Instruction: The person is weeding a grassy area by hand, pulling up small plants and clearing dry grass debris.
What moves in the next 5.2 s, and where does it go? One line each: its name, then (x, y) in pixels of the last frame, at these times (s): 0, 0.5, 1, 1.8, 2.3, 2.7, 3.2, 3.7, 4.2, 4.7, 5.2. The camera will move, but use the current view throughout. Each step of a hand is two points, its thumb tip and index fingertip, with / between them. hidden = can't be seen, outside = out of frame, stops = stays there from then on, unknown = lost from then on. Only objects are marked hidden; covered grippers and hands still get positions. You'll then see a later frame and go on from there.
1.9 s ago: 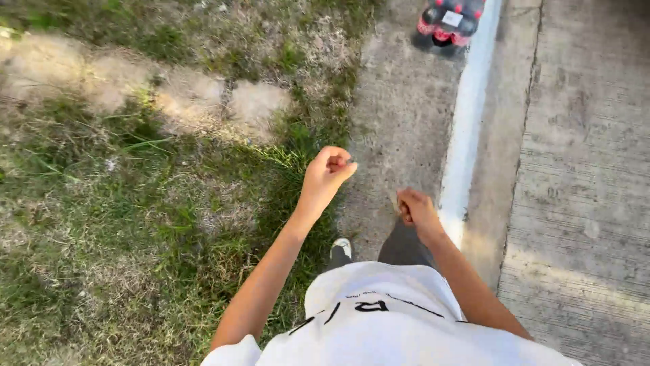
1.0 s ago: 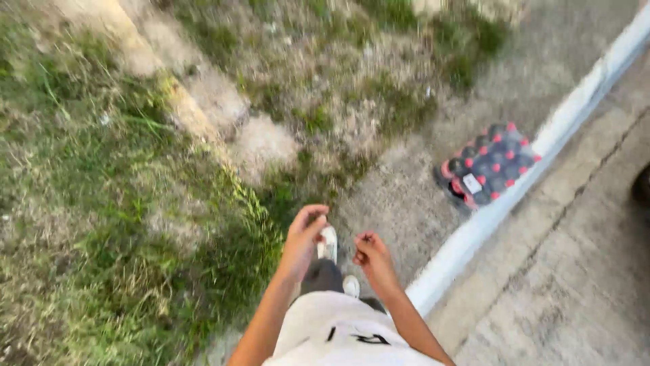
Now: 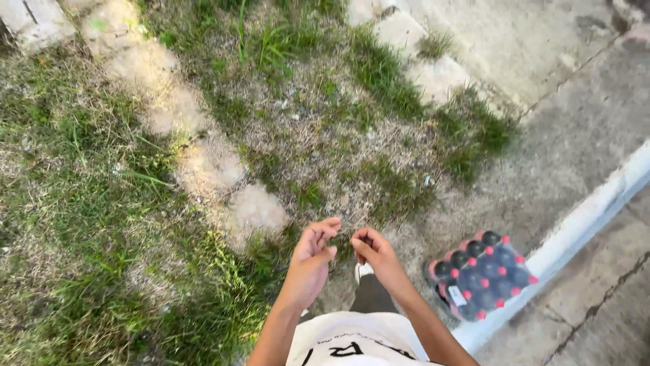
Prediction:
short dark twig: hidden hidden hidden hidden hidden hidden hidden outside (32, 50) hidden hidden
left hand: (333, 250)/(333, 236) (368, 194)/(370, 181) (264, 131)/(268, 123) (274, 94)/(272, 88) (234, 69)/(236, 68) (169, 53)/(176, 64) (191, 26)/(194, 36) outside (18, 57)/(32, 46) outside outside
right hand: (353, 240)/(351, 244) (362, 219)/(356, 217) (287, 163)/(297, 166) (294, 106)/(298, 99) (279, 46)/(281, 52) (234, 45)/(238, 50) (223, 36)/(222, 36) outside (56, 38)/(70, 51) outside/(7, 47) outside

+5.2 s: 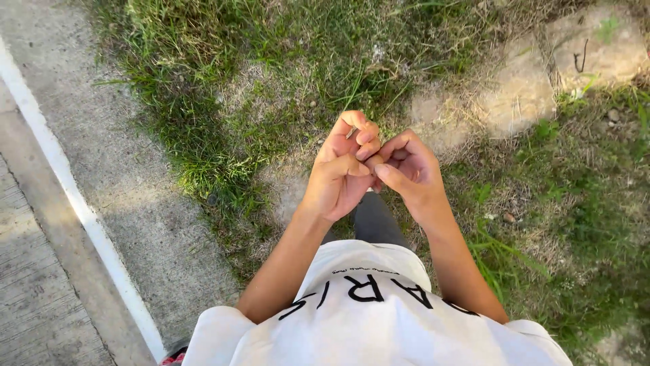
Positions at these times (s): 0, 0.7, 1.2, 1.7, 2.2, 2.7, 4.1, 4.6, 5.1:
left hand: (368, 168)/(358, 127) (412, 121)/(394, 72) outside outside outside outside outside outside outside
right hand: (380, 169)/(382, 158) (424, 124)/(417, 106) outside outside outside outside outside outside (360, 142)/(360, 144)

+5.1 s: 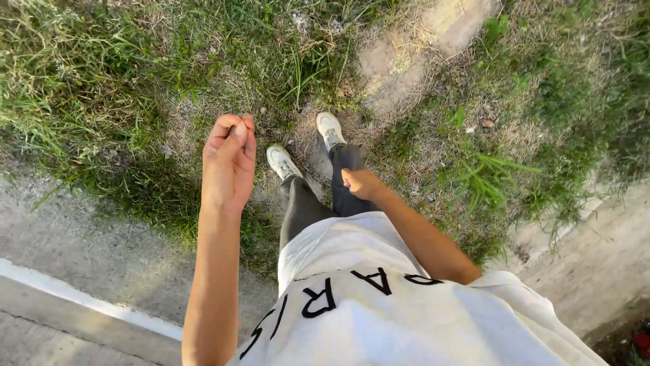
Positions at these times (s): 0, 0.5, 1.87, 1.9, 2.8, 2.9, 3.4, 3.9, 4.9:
left hand: (241, 127)/(235, 125) (186, 188)/(192, 179) (307, 197)/(307, 198) (305, 196)/(305, 196) (276, 192)/(283, 190) (266, 190)/(273, 191) (122, 205)/(122, 206) (193, 125)/(189, 123) (284, 112)/(290, 108)
right hand: (347, 184)/(348, 184) (310, 232)/(295, 214) (284, 156)/(297, 143) (286, 155)/(296, 144) (293, 149)/(294, 140) (291, 151)/(292, 141) (67, 139)/(62, 120) (210, 104)/(211, 104) (295, 87)/(294, 87)

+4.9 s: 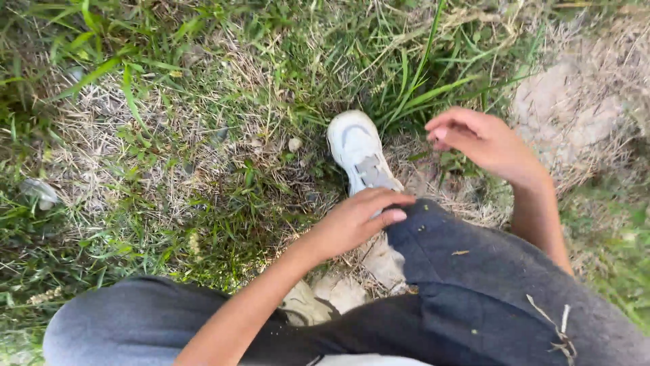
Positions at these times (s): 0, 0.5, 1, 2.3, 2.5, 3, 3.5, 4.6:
left hand: (400, 215)/(413, 200) (414, 211)/(418, 203) (403, 192)/(402, 180) (304, 172)/(310, 157) (292, 168)/(303, 157) (279, 166)/(286, 147) (89, 123)/(86, 126) (196, 141)/(172, 88)
right hand: (435, 134)/(423, 131) (419, 130)/(408, 129) (422, 133)/(412, 127) (341, 186)/(340, 188) (305, 169)/(297, 163) (285, 166)/(283, 159) (283, 138)/(275, 134) (232, 147)/(203, 110)

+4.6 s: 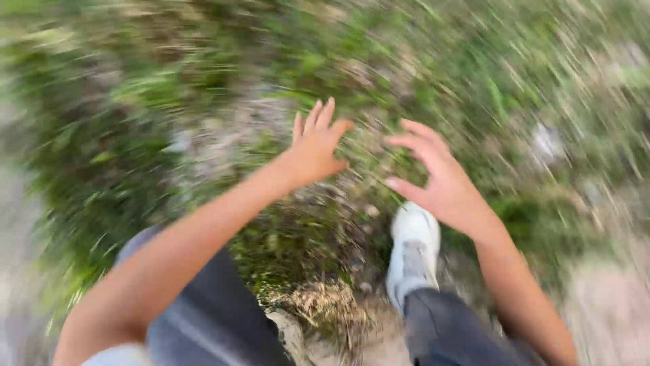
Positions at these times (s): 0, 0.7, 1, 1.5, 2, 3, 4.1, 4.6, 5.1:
forked dry grass piece: outside outside outside (489, 277) (418, 221) hidden outside outside outside
left hand: (341, 165)/(349, 125) (480, 348)/(497, 338) (474, 330)/(489, 326) (457, 358)/(454, 335) (383, 264)/(398, 227) outside outside outside outside
right hand: (393, 185)/(387, 153) outside outside (521, 329)/(509, 324) (425, 275)/(428, 264) outside/(170, 298) outside outside outside

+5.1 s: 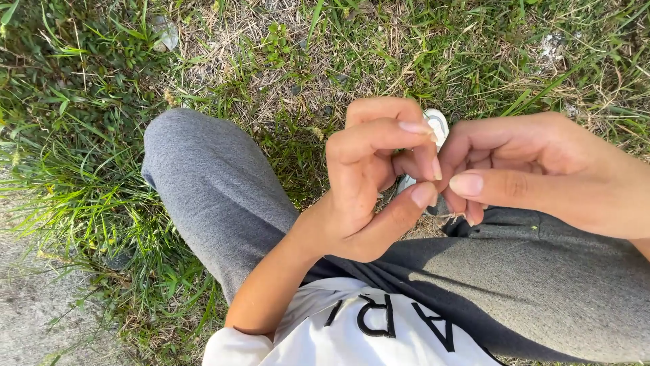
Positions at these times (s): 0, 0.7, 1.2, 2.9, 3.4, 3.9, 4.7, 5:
forked dry grass piece: (449, 217) (462, 216) (459, 224) hidden hidden (496, 179) (512, 167) (517, 183)
left hand: (425, 183)/(413, 137) (439, 184)/(434, 142) (441, 193)/(444, 145) (474, 197)/(382, 177) (456, 212)/(411, 243) (500, 259)/(491, 182) (530, 220)/(513, 154) (477, 172)/(536, 255)
right hand: (459, 182)/(444, 196) (462, 189)/(446, 201) (468, 194)/(452, 205) unknown

